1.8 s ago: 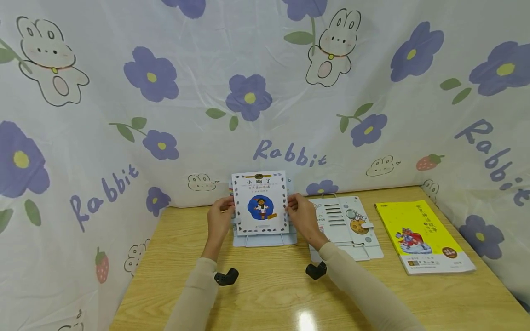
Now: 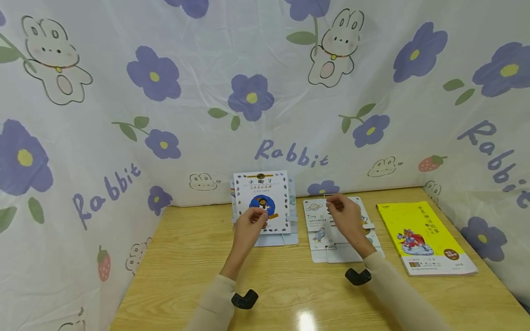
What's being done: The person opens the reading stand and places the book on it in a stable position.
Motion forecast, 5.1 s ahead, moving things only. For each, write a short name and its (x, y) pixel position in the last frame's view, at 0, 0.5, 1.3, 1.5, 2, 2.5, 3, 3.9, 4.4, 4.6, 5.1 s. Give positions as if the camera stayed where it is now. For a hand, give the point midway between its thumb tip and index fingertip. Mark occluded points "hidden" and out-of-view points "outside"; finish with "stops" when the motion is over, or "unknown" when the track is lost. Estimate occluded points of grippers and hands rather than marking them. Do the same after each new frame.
white space-themed reading stand: (341, 229) (341, 229) (341, 229) (341, 229) (342, 230) (342, 232) (342, 230) (343, 233) (341, 238) (340, 242) (341, 245)
left hand: (260, 213) (278, 226) (298, 240) (301, 237) (300, 236) (302, 240) (301, 240) (295, 235) (302, 204) (315, 201) (341, 207)
right hand: (318, 201) (336, 205) (363, 217) (362, 219) (362, 222) (363, 221) (365, 221) (361, 217) (358, 222) (357, 224) (358, 230)

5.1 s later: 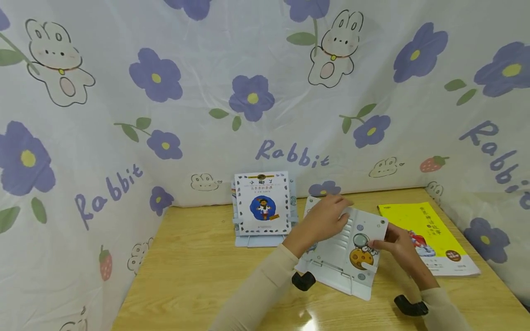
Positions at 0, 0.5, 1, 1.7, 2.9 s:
white space-themed reading stand: (341, 246) (342, 249) (340, 254) (335, 259) (334, 260)
left hand: (341, 207) (340, 212) (334, 218) (329, 227) (331, 227)
right hand: (359, 230) (375, 226) (362, 221) (349, 222) (344, 230)

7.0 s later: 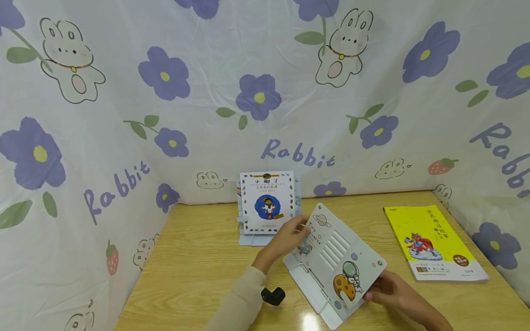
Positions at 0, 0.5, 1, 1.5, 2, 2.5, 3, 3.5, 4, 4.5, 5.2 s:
white space-themed reading stand: (335, 263) (336, 262) (338, 259) (343, 252) (345, 242) (345, 233) (343, 222) (344, 216) (345, 212) stops
left hand: (304, 222) (303, 226) (302, 227) (302, 227) (302, 226) (304, 221) (304, 214) (301, 211) (305, 210) (303, 209) (314, 213)
right hand: (352, 277) (348, 276) (354, 272) (363, 255) (369, 242) (368, 226) (366, 214) (365, 207) (365, 203) (365, 202) (396, 212)

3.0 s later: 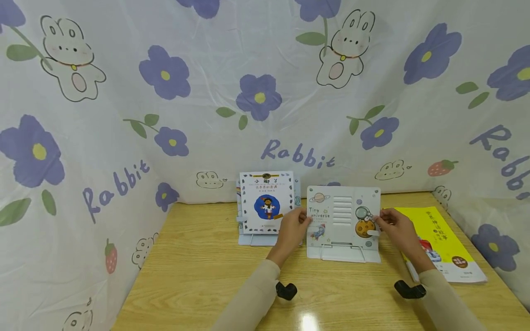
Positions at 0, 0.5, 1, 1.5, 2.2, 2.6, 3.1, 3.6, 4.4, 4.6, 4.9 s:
white space-themed reading stand: (343, 222) (343, 217) (345, 213) (344, 211) (340, 214) stops
left hand: (303, 214) (301, 211) (305, 211) (303, 209) (313, 213) (337, 232) (361, 249) (368, 251) (381, 259) stops
right hand: (366, 215) (365, 208) (365, 203) (365, 203) (395, 213) (426, 223) (441, 235) (436, 243) (435, 239) (437, 236) (437, 233)

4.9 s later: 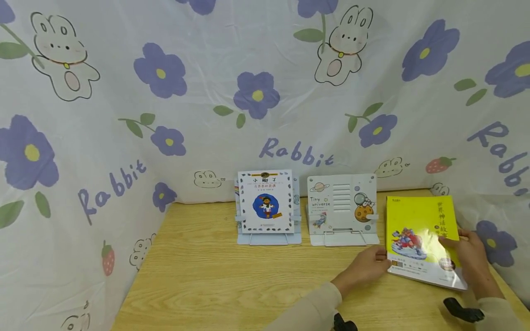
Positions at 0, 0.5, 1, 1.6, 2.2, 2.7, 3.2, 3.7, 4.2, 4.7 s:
yellow book: (423, 240) (421, 235) (405, 221) (377, 197) (358, 181) (348, 174) (346, 177) (344, 177) (343, 182) (343, 183)
left hand: (380, 254) (377, 247) (365, 236) (342, 216) (321, 200) (312, 193) (312, 195) (311, 195) (310, 198) (310, 200)
right hand: (435, 230) (432, 225) (416, 215) (393, 207) (371, 200) (361, 192) (359, 194) (359, 193) (359, 196) (358, 197)

